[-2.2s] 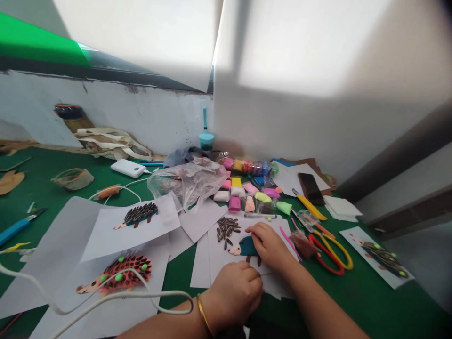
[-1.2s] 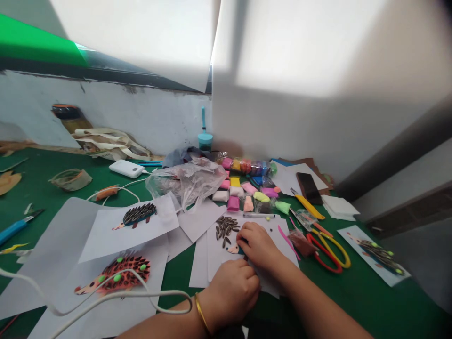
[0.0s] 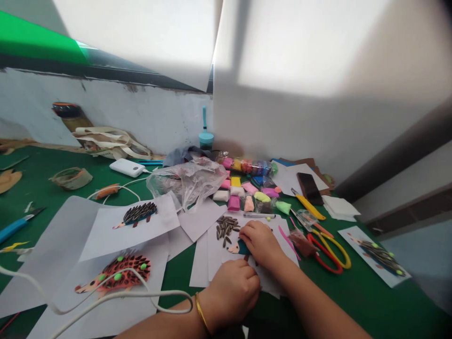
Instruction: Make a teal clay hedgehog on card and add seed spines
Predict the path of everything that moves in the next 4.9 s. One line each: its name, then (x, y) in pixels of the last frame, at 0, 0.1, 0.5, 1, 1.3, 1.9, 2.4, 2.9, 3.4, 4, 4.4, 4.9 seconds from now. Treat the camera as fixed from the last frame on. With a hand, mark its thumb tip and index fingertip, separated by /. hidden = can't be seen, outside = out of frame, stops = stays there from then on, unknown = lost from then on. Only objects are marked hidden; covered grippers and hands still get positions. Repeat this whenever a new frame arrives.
left hand: (257, 290)/(252, 292) (257, 290)/(252, 292) (257, 290)/(252, 292) (252, 275)/(252, 279) (232, 248)/(234, 248) (235, 251)/(239, 244) (235, 249)/(239, 244) (235, 247)/(239, 243) (238, 238)/(242, 235) (238, 237)/(241, 240) stops
right hand: (243, 234)/(241, 238) (245, 233)/(242, 237) (244, 237)/(240, 240) (244, 237)/(241, 240) (243, 238)/(240, 240) (243, 238)/(239, 240) (245, 236)/(241, 239) (245, 236)/(241, 239) (253, 235)/(245, 234) (254, 247)/(243, 245) (251, 252)/(241, 245) (250, 253)/(240, 246)

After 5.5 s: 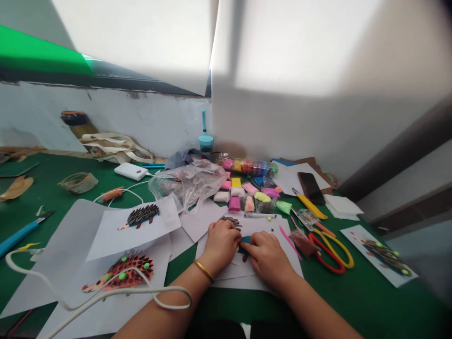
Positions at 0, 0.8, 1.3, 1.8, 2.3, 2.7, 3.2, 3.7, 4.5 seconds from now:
dark sunflower seed: hidden hidden hidden (231, 233) (234, 230) (243, 239) (247, 235) stops
left hand: (239, 238)/(241, 240) (238, 239)/(241, 241) (238, 238)/(241, 237) (227, 236)/(232, 236) (231, 232)/(232, 235) (236, 241)/(240, 238) (237, 260)/(235, 239) stops
right hand: (251, 252)/(241, 246) (254, 249)/(244, 243) (258, 247)/(246, 238) (269, 230)/(269, 232) (259, 236)/(255, 234) (253, 241)/(250, 243) (251, 233)/(248, 236) (250, 242)/(248, 245) (249, 235)/(247, 237)

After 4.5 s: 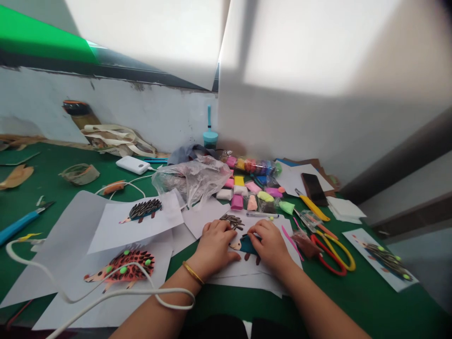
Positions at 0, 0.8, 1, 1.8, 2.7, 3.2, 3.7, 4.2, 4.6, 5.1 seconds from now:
left hand: (239, 260)/(237, 236) (240, 260)/(242, 237) (240, 259)/(244, 237) (240, 259)/(245, 238) (240, 259)/(244, 238) (240, 260)/(243, 239) (240, 259)/(244, 239) (232, 239)/(235, 231) (233, 234)/(241, 233) (231, 234)/(235, 235)
right hand: (251, 233)/(249, 236) (251, 234)/(249, 237) (251, 234)/(249, 237) (250, 234)/(248, 237) (251, 234)/(248, 235) (250, 234)/(246, 235) (249, 234)/(246, 236) (258, 228)/(253, 229) (254, 227)/(244, 227) (244, 227)/(241, 228)

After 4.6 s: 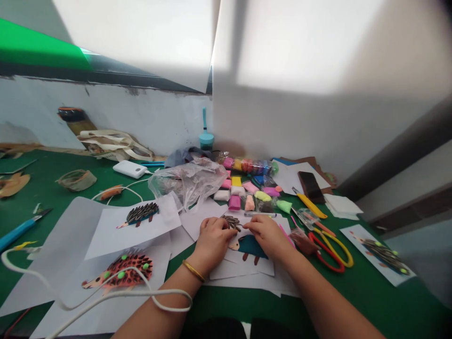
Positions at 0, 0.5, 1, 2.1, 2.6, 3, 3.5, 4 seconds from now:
dark sunflower seed: hidden (238, 226) (250, 222) (247, 235) stops
left hand: (231, 235)/(239, 233) (229, 235)/(233, 236) (229, 237)/(234, 235) (233, 239)/(238, 238) (233, 239)/(238, 238) (240, 249)/(238, 238) stops
right hand: (252, 228)/(242, 228) (242, 227)/(240, 229) (255, 222)/(251, 223) (251, 232)/(247, 235) (251, 232)/(247, 235) (250, 233)/(246, 236) (249, 234)/(246, 236) (254, 227)/(249, 228)

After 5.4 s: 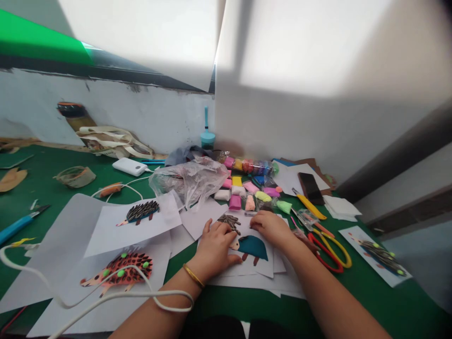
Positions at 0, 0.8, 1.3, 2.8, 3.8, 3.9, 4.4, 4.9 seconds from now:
dark sunflower seed: (251, 225) (262, 219) (263, 231) (243, 235) stops
right hand: (254, 224)/(250, 226) (265, 220)/(262, 222) (268, 232)/(263, 228) (248, 236)/(248, 239) stops

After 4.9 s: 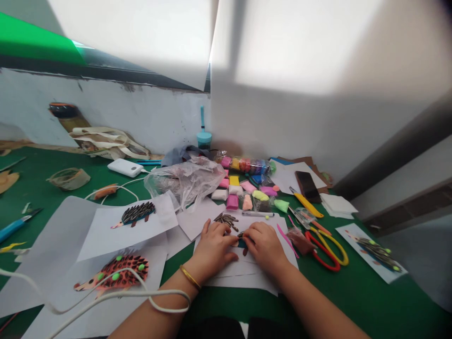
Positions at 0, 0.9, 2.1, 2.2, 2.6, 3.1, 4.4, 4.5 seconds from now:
dark sunflower seed: hidden hidden hidden hidden hidden (223, 229) (245, 240) (244, 240)
left hand: (236, 258)/(238, 244) (236, 258)/(241, 236) (239, 256)/(239, 244) (239, 257)/(239, 244) (240, 257)/(239, 244) (222, 235)/(223, 235) (235, 249)/(235, 235) (234, 251)/(233, 234)
right hand: (246, 236)/(245, 239) (247, 236)/(244, 237) (251, 244)/(243, 238) (251, 245)/(243, 238) (251, 244)/(242, 238) (257, 238)/(248, 233) (249, 242)/(246, 245) (249, 241)/(246, 243)

